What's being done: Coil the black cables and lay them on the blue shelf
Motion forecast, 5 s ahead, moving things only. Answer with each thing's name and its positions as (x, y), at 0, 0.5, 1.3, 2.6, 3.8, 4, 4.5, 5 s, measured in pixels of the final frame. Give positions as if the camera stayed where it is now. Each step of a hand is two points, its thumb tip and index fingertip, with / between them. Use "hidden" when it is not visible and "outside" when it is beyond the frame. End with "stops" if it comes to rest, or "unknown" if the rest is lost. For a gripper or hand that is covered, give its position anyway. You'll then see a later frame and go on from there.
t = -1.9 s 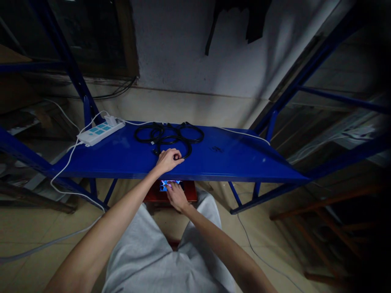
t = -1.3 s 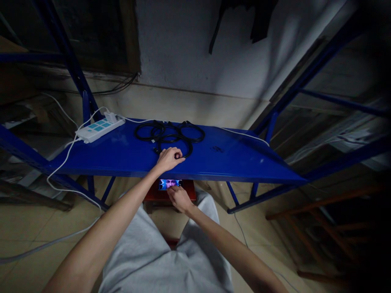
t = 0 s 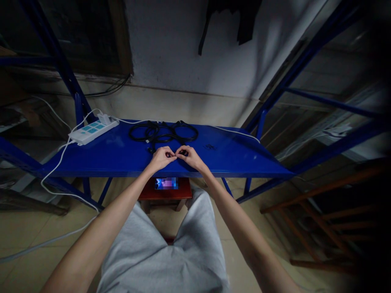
coiled black cable: (169, 147) (169, 147) (169, 147) (170, 142) (173, 139) stops
left hand: (176, 157)/(175, 157) (174, 157)/(174, 157) (174, 156)/(174, 157) (173, 149)/(174, 153) (174, 150)/(179, 151) (171, 152)/(179, 152) (175, 157)/(177, 153) (177, 155)/(178, 155)

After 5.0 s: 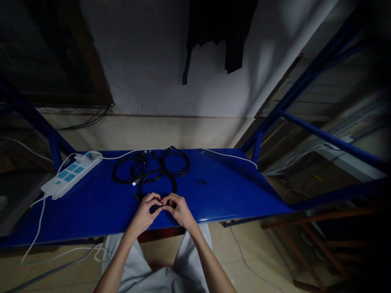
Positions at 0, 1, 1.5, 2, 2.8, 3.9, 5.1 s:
coiled black cable: (158, 186) (154, 193) stops
left hand: (162, 206)/(163, 206) (159, 208)/(159, 211) (158, 209)/(158, 213) (157, 207)/(158, 210) (156, 205)/(157, 208) (156, 206)/(158, 208) (160, 211)/(161, 209)
right hand: (161, 205)/(161, 203) (159, 214)/(158, 209) (158, 216)/(160, 209) (158, 215)/(159, 205) (162, 210)/(162, 193) (157, 211)/(161, 211) (160, 208)/(164, 206)

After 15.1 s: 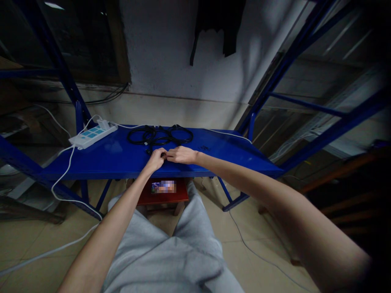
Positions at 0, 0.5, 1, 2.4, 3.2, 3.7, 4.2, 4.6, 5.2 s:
left hand: (165, 156)/(168, 157) (164, 157)/(169, 157) (162, 158)/(168, 157) (169, 157)/(169, 156) (168, 157)/(169, 157) (166, 158)/(166, 158) (168, 157)/(168, 158) (171, 161)/(171, 157) (172, 161)/(170, 159)

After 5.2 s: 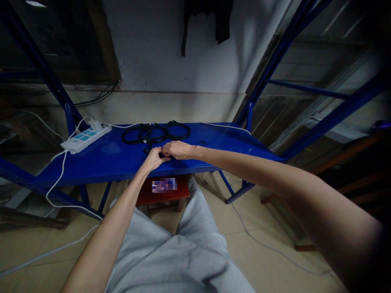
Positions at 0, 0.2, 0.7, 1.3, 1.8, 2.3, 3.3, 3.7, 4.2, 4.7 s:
left hand: (170, 159)/(167, 157) (169, 159)/(167, 157) (170, 159)/(167, 158) (170, 160)/(168, 158) (170, 159)/(168, 158) (168, 158)/(167, 157) (166, 155)/(165, 156) (167, 155)/(166, 156) (167, 155)/(167, 155) (161, 147)/(164, 150)

